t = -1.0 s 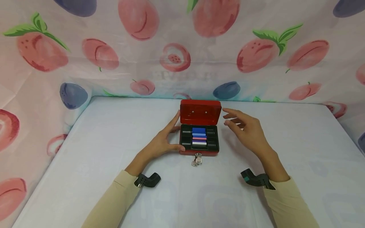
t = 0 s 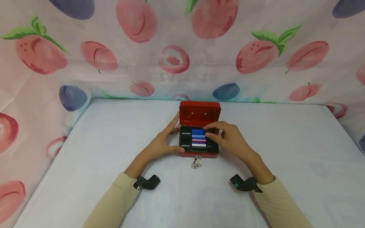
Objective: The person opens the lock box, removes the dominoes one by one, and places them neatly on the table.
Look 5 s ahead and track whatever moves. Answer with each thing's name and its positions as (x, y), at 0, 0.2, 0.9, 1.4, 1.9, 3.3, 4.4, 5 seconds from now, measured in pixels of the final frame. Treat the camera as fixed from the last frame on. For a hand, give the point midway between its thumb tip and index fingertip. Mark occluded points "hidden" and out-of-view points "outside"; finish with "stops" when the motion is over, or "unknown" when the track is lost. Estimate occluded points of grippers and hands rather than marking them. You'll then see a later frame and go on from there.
light blue domino: (198, 136) (198, 136) (197, 137) (197, 136) (198, 136) (202, 130) (230, 118) (233, 121)
right hand: (206, 133) (203, 134) (200, 137) (199, 136) (199, 136) (204, 130) (233, 117) (237, 120)

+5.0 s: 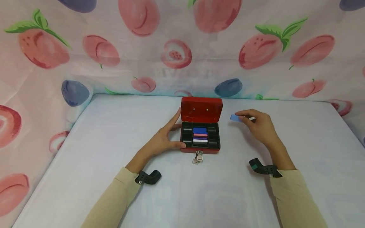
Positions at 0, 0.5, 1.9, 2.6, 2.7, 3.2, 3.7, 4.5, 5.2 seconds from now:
right hand: (239, 116) (238, 120) (234, 122) (235, 122) (235, 122) (235, 122) (235, 122) (236, 119) (236, 116)

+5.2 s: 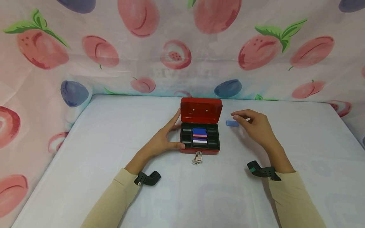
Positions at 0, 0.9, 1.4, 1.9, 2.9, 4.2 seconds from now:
right hand: (235, 117) (219, 123) (208, 130) (203, 134) (201, 135) (200, 134)

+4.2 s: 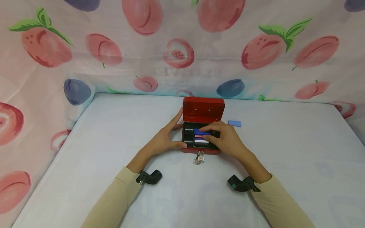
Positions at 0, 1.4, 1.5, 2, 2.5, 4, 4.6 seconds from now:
dark blue domino: (202, 133) (229, 116) (231, 116) (240, 113) (245, 112) (249, 124) (248, 124)
right hand: (202, 134) (230, 116) (232, 115) (241, 113) (247, 112) (251, 123) (250, 123)

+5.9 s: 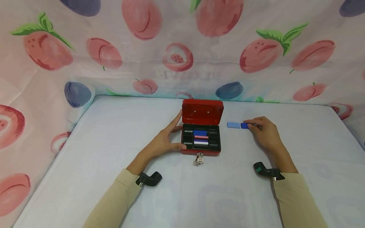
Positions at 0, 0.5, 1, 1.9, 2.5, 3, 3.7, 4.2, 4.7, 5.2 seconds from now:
right hand: (248, 124) (248, 124) (248, 124) (248, 123) (252, 120) (254, 115) (246, 116) (234, 119) (225, 125) (212, 131)

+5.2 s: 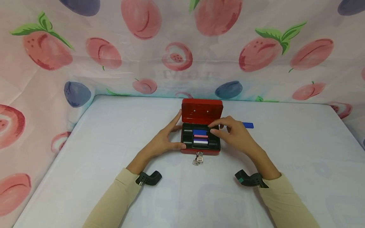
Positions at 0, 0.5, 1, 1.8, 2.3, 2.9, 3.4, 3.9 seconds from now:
right hand: (212, 130) (203, 134) stops

